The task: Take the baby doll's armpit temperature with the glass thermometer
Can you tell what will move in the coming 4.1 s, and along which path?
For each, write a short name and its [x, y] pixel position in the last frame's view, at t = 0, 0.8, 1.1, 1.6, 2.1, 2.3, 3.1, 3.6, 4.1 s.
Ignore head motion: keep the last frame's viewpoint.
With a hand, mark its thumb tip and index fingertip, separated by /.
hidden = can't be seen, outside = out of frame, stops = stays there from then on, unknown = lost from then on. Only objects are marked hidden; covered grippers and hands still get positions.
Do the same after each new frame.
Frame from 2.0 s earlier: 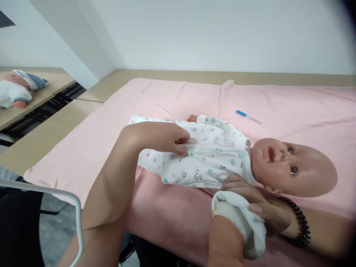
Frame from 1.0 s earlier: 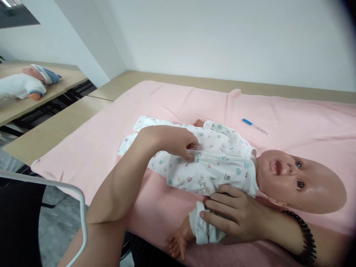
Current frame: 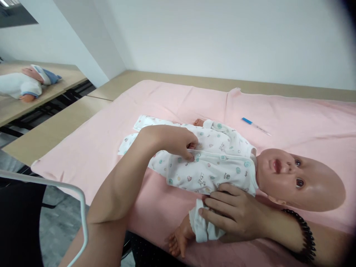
right hand: [217, 242]/[201, 213] [218, 243]/[202, 212] [216, 240]/[201, 213] [218, 243]/[201, 212] [218, 244]/[201, 213] [218, 243]/[201, 214] [218, 245]/[201, 213] [215, 219]/[201, 196] [223, 196]/[221, 195]

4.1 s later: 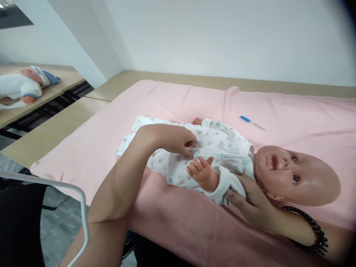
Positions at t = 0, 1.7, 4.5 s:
baby doll in white patterned onesie: [228, 161] [225, 156] [219, 157]
right hand: [221, 193]/[219, 191] [223, 198]/[214, 175] unknown

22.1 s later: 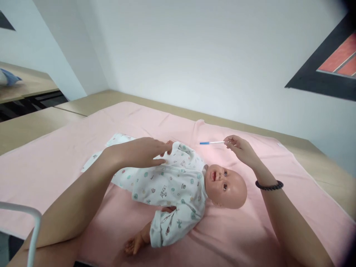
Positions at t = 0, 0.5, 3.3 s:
glass thermometer with blue cap: [213, 142] [200, 98] [242, 99]
left hand: [166, 158]/[167, 158] [172, 95]/[173, 91] unknown
right hand: [226, 142]/[225, 142] [242, 105]/[240, 99] [265, 106]/[273, 108]

